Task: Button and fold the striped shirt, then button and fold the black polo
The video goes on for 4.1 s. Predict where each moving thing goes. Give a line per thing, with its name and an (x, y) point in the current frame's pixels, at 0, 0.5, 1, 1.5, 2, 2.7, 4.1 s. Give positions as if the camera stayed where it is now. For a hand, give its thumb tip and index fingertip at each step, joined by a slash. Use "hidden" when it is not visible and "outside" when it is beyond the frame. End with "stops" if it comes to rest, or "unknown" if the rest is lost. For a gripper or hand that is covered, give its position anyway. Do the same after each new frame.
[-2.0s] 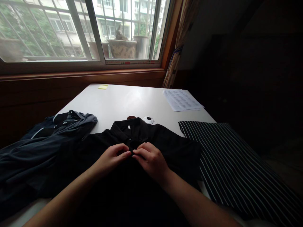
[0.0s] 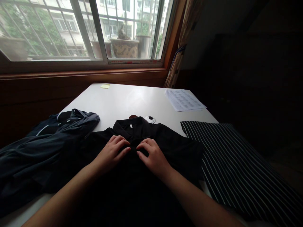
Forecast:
black polo shirt: (133, 171) (130, 173) (128, 182) (129, 185) (130, 190) (130, 176) (131, 167)
left hand: (129, 149)/(131, 146) (124, 151)/(127, 137) (114, 149)/(125, 143) (125, 189)/(139, 175) (122, 193)/(139, 186) (122, 140)/(125, 136) (131, 146)/(129, 146)
right hand: (139, 151)/(137, 149) (133, 165)/(135, 145) (143, 197)/(140, 164) outside/(144, 186) (156, 190)/(145, 169) (141, 147)/(136, 146) (138, 149)/(135, 142)

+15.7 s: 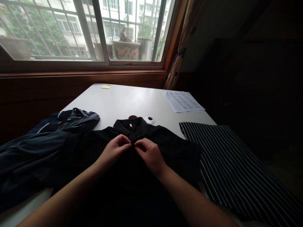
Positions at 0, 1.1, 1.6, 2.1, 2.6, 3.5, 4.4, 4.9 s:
left hand: (133, 144)/(130, 144) (134, 147)/(131, 144) (131, 147)/(130, 145) (131, 147)/(130, 147) (130, 147)/(129, 143) (131, 146)/(129, 143) (131, 146)/(130, 136) (132, 146)/(130, 137)

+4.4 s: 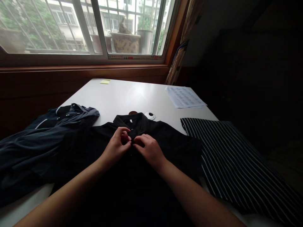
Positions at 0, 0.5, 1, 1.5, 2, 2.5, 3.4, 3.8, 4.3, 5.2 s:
left hand: (132, 142)/(130, 132) (133, 141)/(130, 132) (133, 142)/(131, 133) (132, 142)/(131, 134) (130, 142)/(130, 135) (129, 141)/(131, 140) (131, 143)/(134, 136) (133, 155)/(135, 137) (130, 160)/(134, 137) (131, 146)/(134, 135)
right hand: (135, 145)/(134, 143) (135, 144)/(135, 143) (135, 143)/(135, 143) (136, 144)/(135, 144) (136, 144)/(135, 145) (137, 143)/(135, 139) (146, 136)/(141, 132) (145, 138)/(140, 133) (144, 138)/(140, 134) (140, 152)/(138, 136)

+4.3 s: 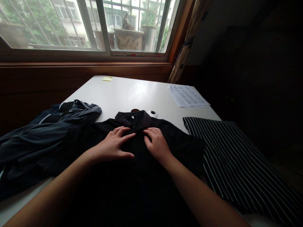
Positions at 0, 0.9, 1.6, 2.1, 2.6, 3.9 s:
left hand: (131, 157)/(136, 135) (132, 143)/(136, 132) (132, 143)/(136, 132) (132, 143)/(135, 132) (132, 143)/(136, 132) (126, 135)/(127, 126)
right hand: (146, 136)/(142, 131) (142, 149)/(140, 133) (146, 143)/(141, 132) (145, 147)/(142, 131) (146, 146)/(141, 132) (145, 141)/(143, 130)

